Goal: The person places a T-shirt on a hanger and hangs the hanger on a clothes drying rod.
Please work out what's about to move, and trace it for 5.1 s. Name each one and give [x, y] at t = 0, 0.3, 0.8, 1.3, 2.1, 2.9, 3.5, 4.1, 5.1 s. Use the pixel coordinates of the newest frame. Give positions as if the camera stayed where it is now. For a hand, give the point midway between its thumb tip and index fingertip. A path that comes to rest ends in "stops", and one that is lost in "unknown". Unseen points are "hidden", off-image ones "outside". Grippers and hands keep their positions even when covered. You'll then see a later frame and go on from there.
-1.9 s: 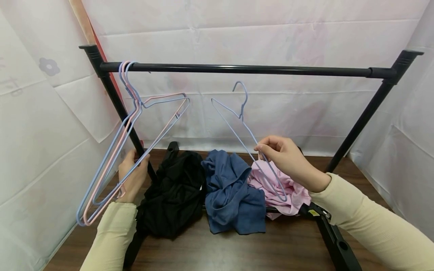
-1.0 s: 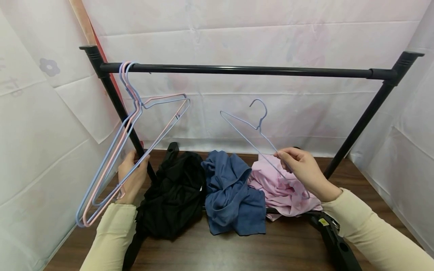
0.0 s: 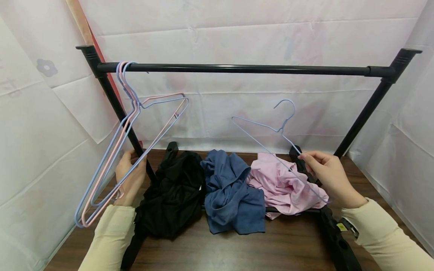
light blue wire hanger: [278, 145] [284, 144] [288, 144] [291, 143] [298, 146] [300, 148] stops
left hand: [133, 151] [134, 157] [154, 163] [201, 160] [251, 156] [271, 162] [270, 169] [261, 171] [262, 171]
right hand: [295, 158] [301, 159] [304, 159] [311, 160] [320, 167] [322, 170] [321, 171] stops

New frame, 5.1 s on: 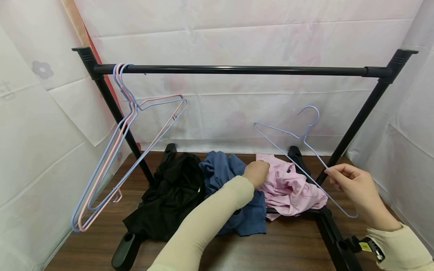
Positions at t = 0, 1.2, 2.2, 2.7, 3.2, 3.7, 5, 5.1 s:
light blue wire hanger: [300, 152] [306, 153] [303, 154] [303, 154] [307, 154] [307, 156] [305, 162] [306, 162]
left hand: [261, 172] [244, 169] [262, 164] [257, 161] [249, 167] [250, 173] [247, 154] [245, 153]
right hand: [322, 174] [327, 175] [325, 175] [325, 175] [329, 177] [329, 178] [336, 183] [338, 184]

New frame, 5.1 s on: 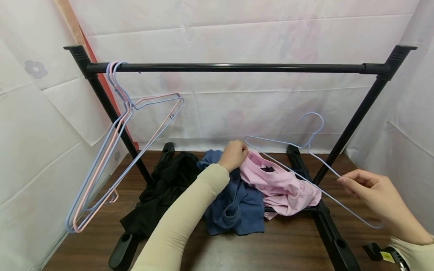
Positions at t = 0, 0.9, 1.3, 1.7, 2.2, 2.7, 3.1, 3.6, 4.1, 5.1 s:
light blue wire hanger: [304, 161] [298, 166] [295, 162] [291, 158] [286, 156] [278, 154] [274, 153] [271, 153] [270, 153] [267, 156]
pink T-shirt: [281, 185] [279, 184] [277, 181] [277, 180] [275, 177] [275, 175] [274, 175] stops
left hand: [242, 152] [235, 144] [238, 140] [242, 138] [249, 138] [258, 140] [263, 145] [257, 140] [259, 132] [257, 143]
right hand: [336, 182] [334, 186] [328, 181] [323, 178] [316, 175] [306, 173] [300, 170] [299, 170] stops

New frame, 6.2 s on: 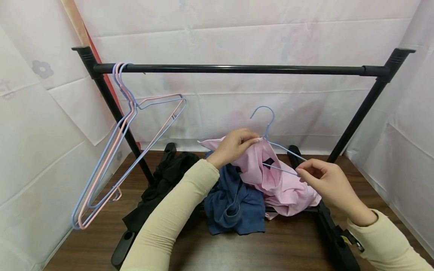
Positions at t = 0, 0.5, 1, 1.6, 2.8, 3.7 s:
right hand: [292, 173] [279, 186] [279, 188] [285, 192] [284, 190] [283, 189]

